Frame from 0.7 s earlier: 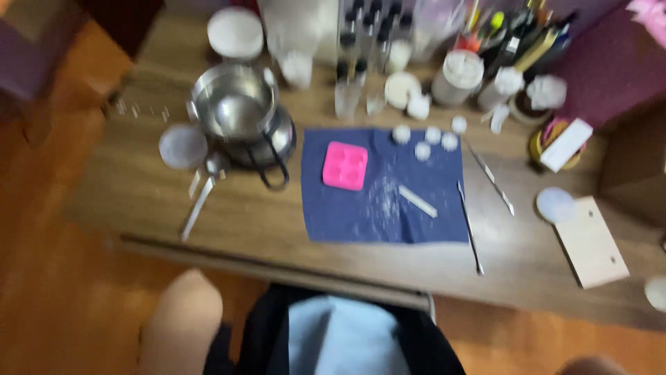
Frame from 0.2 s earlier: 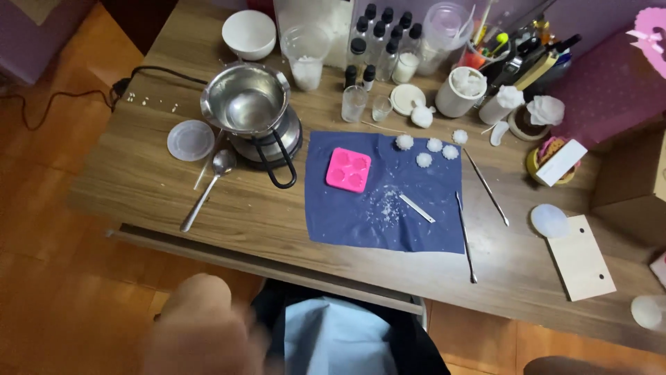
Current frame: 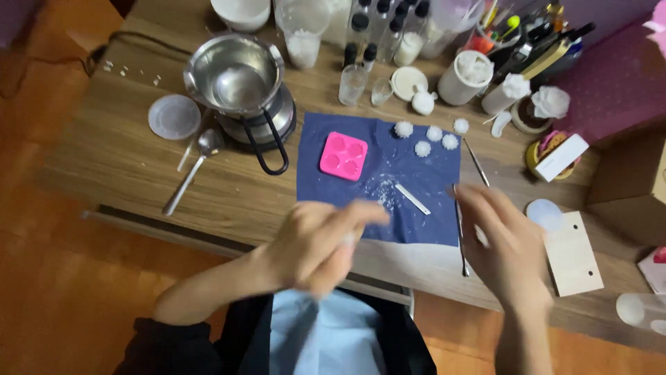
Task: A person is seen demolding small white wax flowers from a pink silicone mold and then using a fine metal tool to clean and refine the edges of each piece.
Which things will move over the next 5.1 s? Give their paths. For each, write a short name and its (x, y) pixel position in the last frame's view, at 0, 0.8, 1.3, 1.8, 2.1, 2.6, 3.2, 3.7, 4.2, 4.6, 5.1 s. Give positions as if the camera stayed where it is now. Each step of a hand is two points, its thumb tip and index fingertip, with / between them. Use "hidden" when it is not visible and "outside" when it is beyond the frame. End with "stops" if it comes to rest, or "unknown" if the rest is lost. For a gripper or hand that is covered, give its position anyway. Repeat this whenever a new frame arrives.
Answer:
white wax flower: hidden (385, 143) (390, 145) (431, 89) (429, 95) (437, 113) (440, 118) stops
flat metal blade: (412, 199) (406, 192) (406, 191) (418, 171) (428, 154) (456, 106) (474, 96) (469, 105) (468, 108) stops
left hand: (347, 239)/(383, 222) (387, 146)/(390, 132) (391, 146)/(393, 133) (431, 91)/(433, 64) (430, 99)/(434, 84) (435, 113)/(442, 101) (439, 115)/(432, 111) (437, 118)/(436, 109) (440, 125)/(439, 116) (439, 121)/(438, 112) (442, 119)/(438, 113)
right hand: (470, 202)/(454, 193) (408, 199)/(411, 196) (409, 198)/(414, 194) (521, 111)/(509, 109) (481, 106)/(471, 117) (463, 121)/(455, 125) (481, 119)/(471, 124) (477, 128)/(457, 132) (474, 127)/(456, 137) (482, 132)/(458, 130) (483, 123)/(456, 131)

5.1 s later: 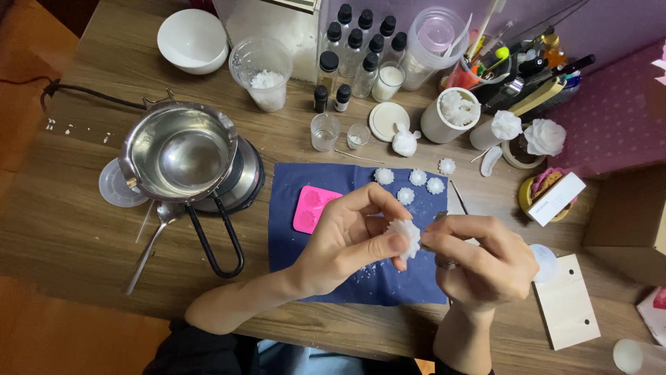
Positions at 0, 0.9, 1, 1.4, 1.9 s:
white wax flower: (404, 239) (396, 233) stops
flat metal blade: (436, 226) (419, 241) (419, 240) (418, 251) (427, 250)
left hand: (404, 241)/(402, 224) (403, 238)/(403, 219) (402, 236)/(403, 218) (401, 229)/(403, 205) (396, 233)/(402, 218)
right hand: (457, 227)/(426, 239) (441, 218)/(411, 243) (432, 221)/(410, 244) (417, 243)/(416, 253) (468, 266)/(432, 247)

